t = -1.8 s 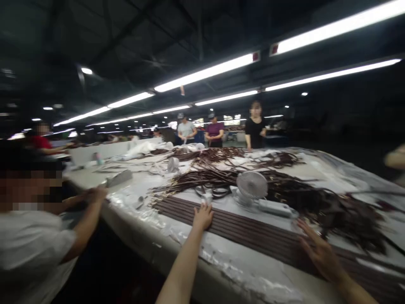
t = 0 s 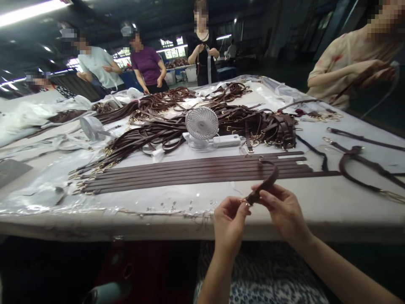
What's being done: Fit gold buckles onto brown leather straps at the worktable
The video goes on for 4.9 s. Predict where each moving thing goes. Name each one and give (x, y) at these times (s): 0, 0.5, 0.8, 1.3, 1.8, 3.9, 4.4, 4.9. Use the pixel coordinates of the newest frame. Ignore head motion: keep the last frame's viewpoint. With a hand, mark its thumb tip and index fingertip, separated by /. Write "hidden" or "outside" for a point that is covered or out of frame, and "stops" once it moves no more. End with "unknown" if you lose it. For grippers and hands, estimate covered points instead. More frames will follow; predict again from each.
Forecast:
short brown leather strap with gold buckle: (270, 181) (279, 178) (286, 184) (318, 191) hidden hidden (316, 152) (335, 160)
long brown leather strap with gold clasp: (201, 182) (201, 182) (201, 182) (201, 182) (213, 175) (214, 183) (236, 174) (237, 178)
left hand: (248, 202)/(246, 206) (243, 197)/(238, 199) (245, 196)/(239, 191) (259, 204)/(259, 196) (321, 168)/(319, 170) (292, 154)/(292, 149) (293, 145)/(297, 141) (306, 161)/(305, 153)
right hand: (263, 188)/(259, 183) (322, 158)/(322, 157) (329, 175)/(346, 163) (276, 204)/(272, 206) unknown

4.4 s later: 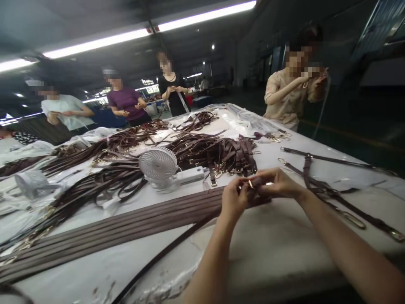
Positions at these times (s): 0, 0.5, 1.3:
short brown leather strap with gold buckle: (263, 191) (280, 199) (252, 195)
long brown leather strap with gold clasp: (176, 242) (180, 247) (236, 188)
left hand: (243, 184)/(247, 178) (258, 200)/(256, 191) (236, 177)/(234, 173)
right hand: (254, 186)/(246, 178) (273, 174)/(276, 181) (242, 190)/(242, 184)

